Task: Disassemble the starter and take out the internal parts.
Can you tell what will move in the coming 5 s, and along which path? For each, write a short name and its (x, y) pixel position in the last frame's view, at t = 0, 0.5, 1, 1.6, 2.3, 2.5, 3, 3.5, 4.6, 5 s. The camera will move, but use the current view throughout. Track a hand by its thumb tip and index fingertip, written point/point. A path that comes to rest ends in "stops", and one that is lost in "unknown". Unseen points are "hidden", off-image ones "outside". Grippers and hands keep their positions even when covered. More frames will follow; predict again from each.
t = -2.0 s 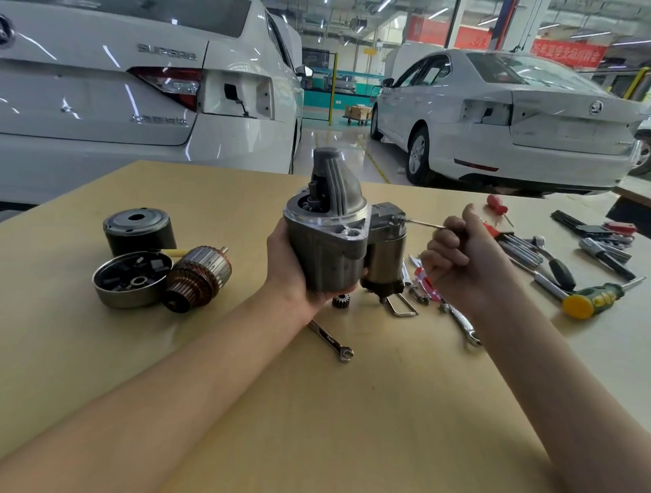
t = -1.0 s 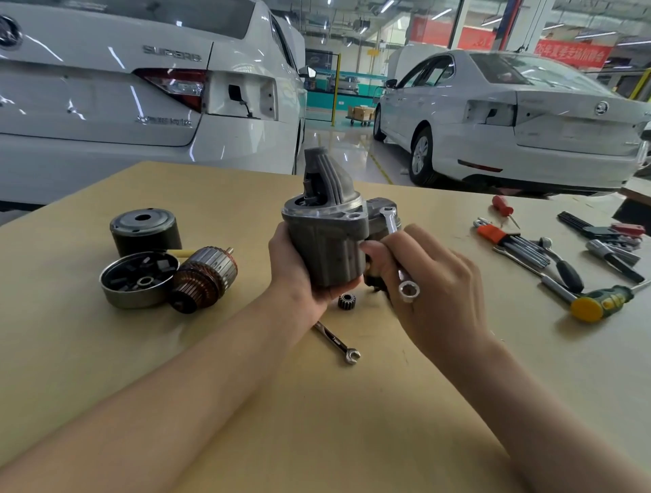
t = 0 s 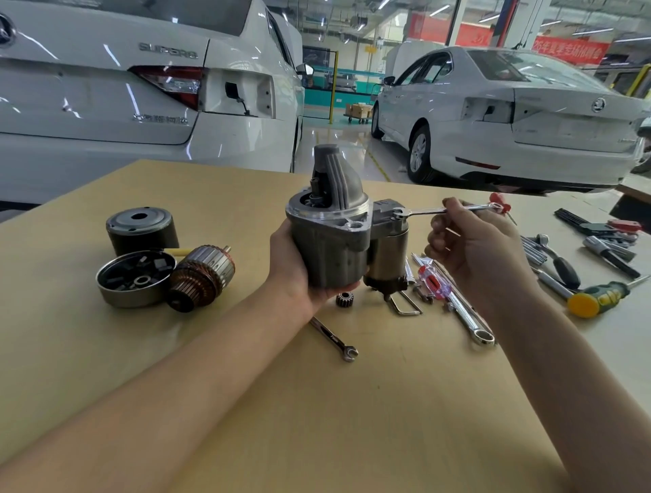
starter drive housing with solenoid: (341, 231) (347, 234) (347, 238) (346, 238) (350, 238) (359, 242) (352, 240) stops
silver combination wrench: (446, 211) (446, 211) (456, 256) (430, 275) (469, 218) (472, 207) (501, 207) (463, 260) (444, 201) (487, 205)
left hand: (307, 212)/(351, 224) (315, 215)/(355, 222) (309, 219)/(344, 213) (307, 220)/(342, 211) (318, 220)/(363, 223) (328, 224)/(372, 237) (318, 221)/(354, 218) (308, 219)/(342, 211) (312, 216)/(348, 211) (314, 218)/(349, 214)
right hand: (446, 199)/(441, 212) (445, 203)/(436, 201) (422, 204)/(452, 234) (410, 233)/(420, 261) (439, 190)/(454, 202) (443, 187)/(440, 190) (485, 175)/(461, 200) (413, 221)/(433, 238) (420, 210)/(414, 200) (450, 196)/(449, 201)

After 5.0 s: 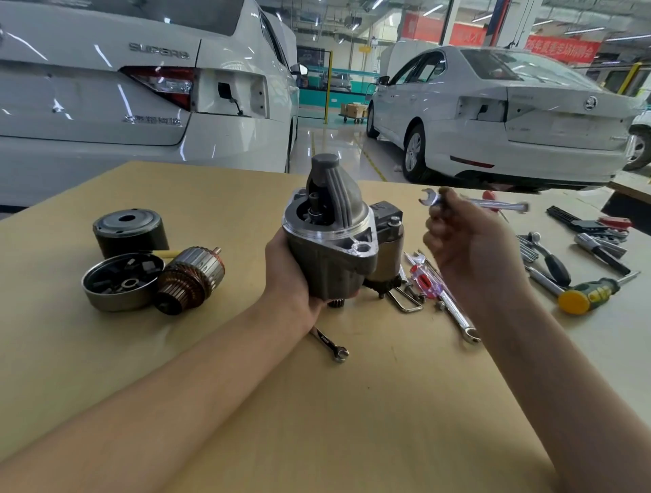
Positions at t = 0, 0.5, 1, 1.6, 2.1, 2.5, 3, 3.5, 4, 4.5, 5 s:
silver combination wrench: (476, 203) (444, 266) (459, 250) (440, 192) (474, 250) (446, 263) (435, 270) (468, 236) (428, 203) (466, 251) (431, 272)
right hand: (440, 195)/(439, 199) (399, 214)/(421, 242) (405, 213)/(428, 236) (433, 181)/(415, 192) (419, 198)/(447, 230) (396, 209)/(428, 243) (399, 228)/(422, 249) (403, 217)/(427, 216) (409, 212)/(394, 203) (408, 210)/(434, 236) (396, 226)/(418, 250)

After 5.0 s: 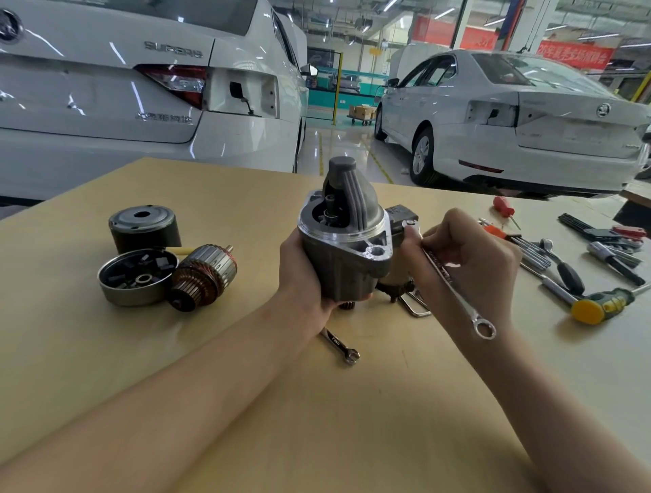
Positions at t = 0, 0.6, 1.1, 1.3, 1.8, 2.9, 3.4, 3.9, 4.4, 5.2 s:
silver combination wrench: (446, 276) (451, 200) (493, 217) (496, 252) (457, 273) (477, 201) (484, 257) (454, 273) (446, 208) (501, 248)
right hand: (412, 230)/(433, 255) (430, 195)/(422, 198) (449, 199)/(469, 209) (419, 210)/(454, 234) (408, 226)/(434, 249) (451, 195)/(439, 198) (421, 219)/(451, 234) (414, 238)/(436, 255) (424, 217)/(415, 203) (433, 226)/(464, 239)

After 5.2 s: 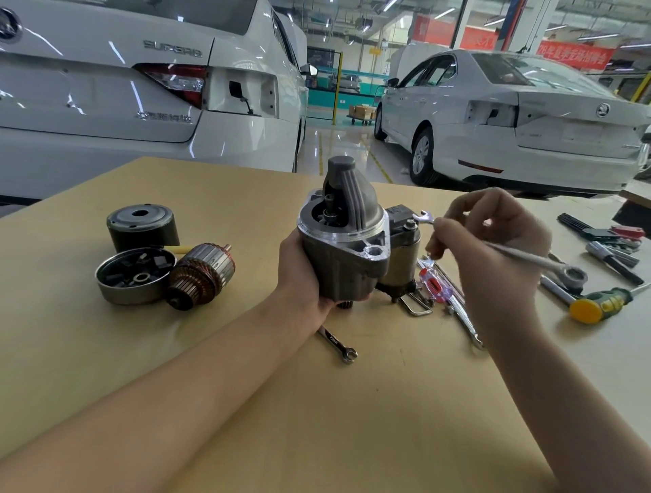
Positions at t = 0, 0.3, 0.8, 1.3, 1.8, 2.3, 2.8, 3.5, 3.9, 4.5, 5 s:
silver combination wrench: (498, 247) (467, 270) (467, 270) (459, 273) (488, 236) (439, 205) (490, 221) (460, 274) (488, 231) (502, 213) (452, 277)
right hand: (431, 225)/(461, 238) (419, 234)/(434, 250) (415, 216)/(418, 228) (423, 221)/(438, 257) (436, 206)/(452, 191) (421, 182)/(409, 220) (416, 220)/(437, 217) (410, 237)/(427, 248) (416, 226)/(444, 217) (444, 198)/(454, 208) (412, 231)/(432, 251)

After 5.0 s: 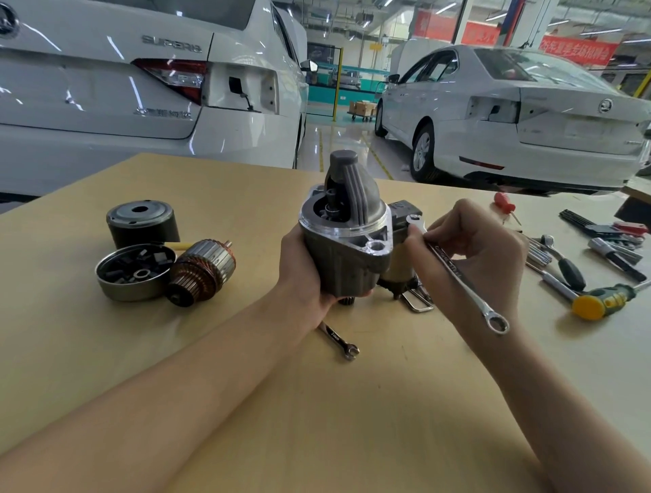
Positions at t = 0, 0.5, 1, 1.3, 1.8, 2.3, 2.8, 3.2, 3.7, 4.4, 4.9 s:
silver combination wrench: (455, 273) (469, 207) (506, 240) (473, 265) (482, 222) (497, 200) (462, 274) (488, 228) (510, 207) (472, 266) (497, 243)
right hand: (414, 227)/(435, 247) (430, 205)/(436, 204) (434, 205)/(453, 224) (417, 224)/(438, 239) (425, 218)/(451, 208) (452, 197)/(455, 196) (414, 221)/(439, 247) (423, 216)/(443, 213) (464, 185)/(458, 198) (414, 220)/(443, 242) (416, 222)/(441, 229)

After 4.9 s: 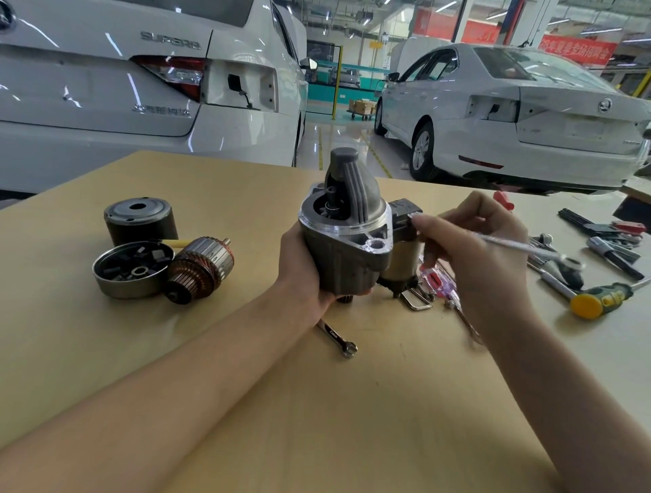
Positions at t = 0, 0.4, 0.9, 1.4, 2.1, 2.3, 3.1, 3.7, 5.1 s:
silver combination wrench: (495, 240) (453, 205) (461, 273) (496, 240) (513, 219) (453, 279) (468, 268) (479, 261) (491, 252)
right hand: (414, 219)/(439, 226) (425, 209)/(423, 203) (411, 219)/(434, 242) (413, 217)/(443, 225) (437, 195)/(454, 207) (396, 226)/(419, 245) (413, 223)/(439, 241) (415, 225)/(435, 238) (414, 218)/(442, 233)

